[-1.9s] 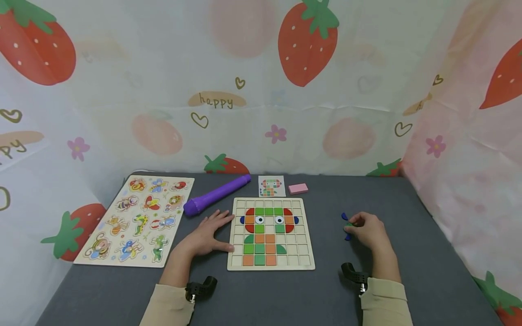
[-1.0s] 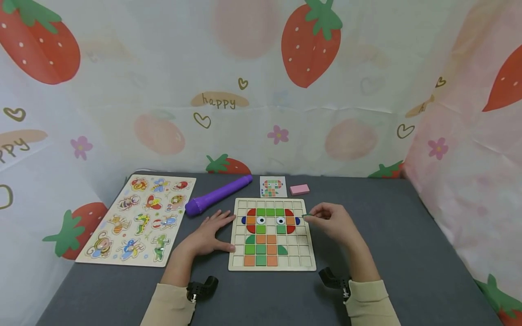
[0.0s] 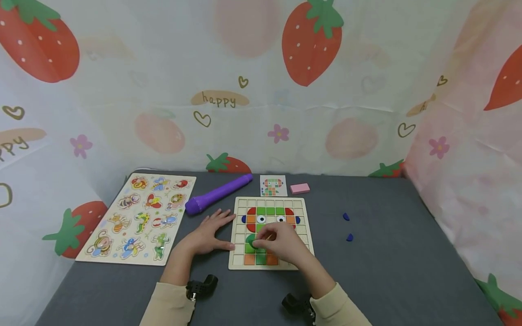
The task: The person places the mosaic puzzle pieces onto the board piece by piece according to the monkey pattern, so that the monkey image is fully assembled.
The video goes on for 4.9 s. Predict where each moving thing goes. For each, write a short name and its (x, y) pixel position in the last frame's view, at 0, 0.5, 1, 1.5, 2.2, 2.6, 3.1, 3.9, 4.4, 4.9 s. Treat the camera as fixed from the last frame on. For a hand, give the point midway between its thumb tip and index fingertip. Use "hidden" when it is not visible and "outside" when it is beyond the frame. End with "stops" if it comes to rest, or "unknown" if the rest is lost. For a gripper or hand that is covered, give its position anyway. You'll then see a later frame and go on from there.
green quarter-circle mosaic piece: (254, 242) (239, 258) stops
blue semicircle mosaic piece: (350, 237) (350, 237) (350, 237) (350, 237) (350, 237) hidden hidden (344, 221) (318, 218) (293, 222)
right hand: (252, 238) (239, 250) (240, 247) (244, 247) (287, 215) (317, 213) (340, 227) (332, 220) (312, 211) (288, 216)

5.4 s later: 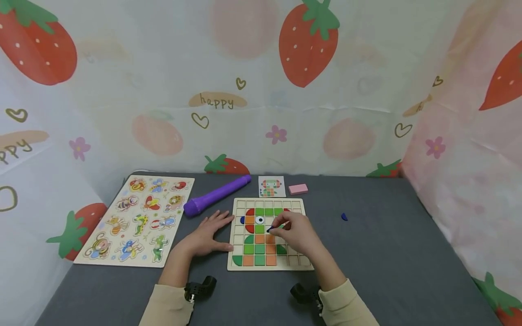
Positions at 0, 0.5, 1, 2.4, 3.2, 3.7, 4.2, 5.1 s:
blue semicircle mosaic piece: (269, 230) (246, 246) (237, 251) stops
right hand: (268, 225) (246, 236) (236, 240) (276, 210) (322, 202) (333, 208) stops

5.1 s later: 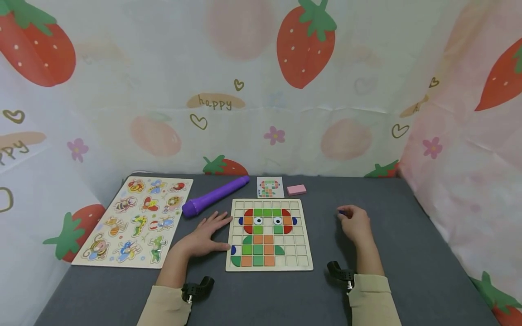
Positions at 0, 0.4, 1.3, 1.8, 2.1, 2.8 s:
blue semicircle mosaic piece: (338, 212) (326, 209) (275, 219) (249, 230) (241, 239) (234, 238)
right hand: (329, 208) (318, 204) (272, 213) (249, 224) (240, 231) (232, 232)

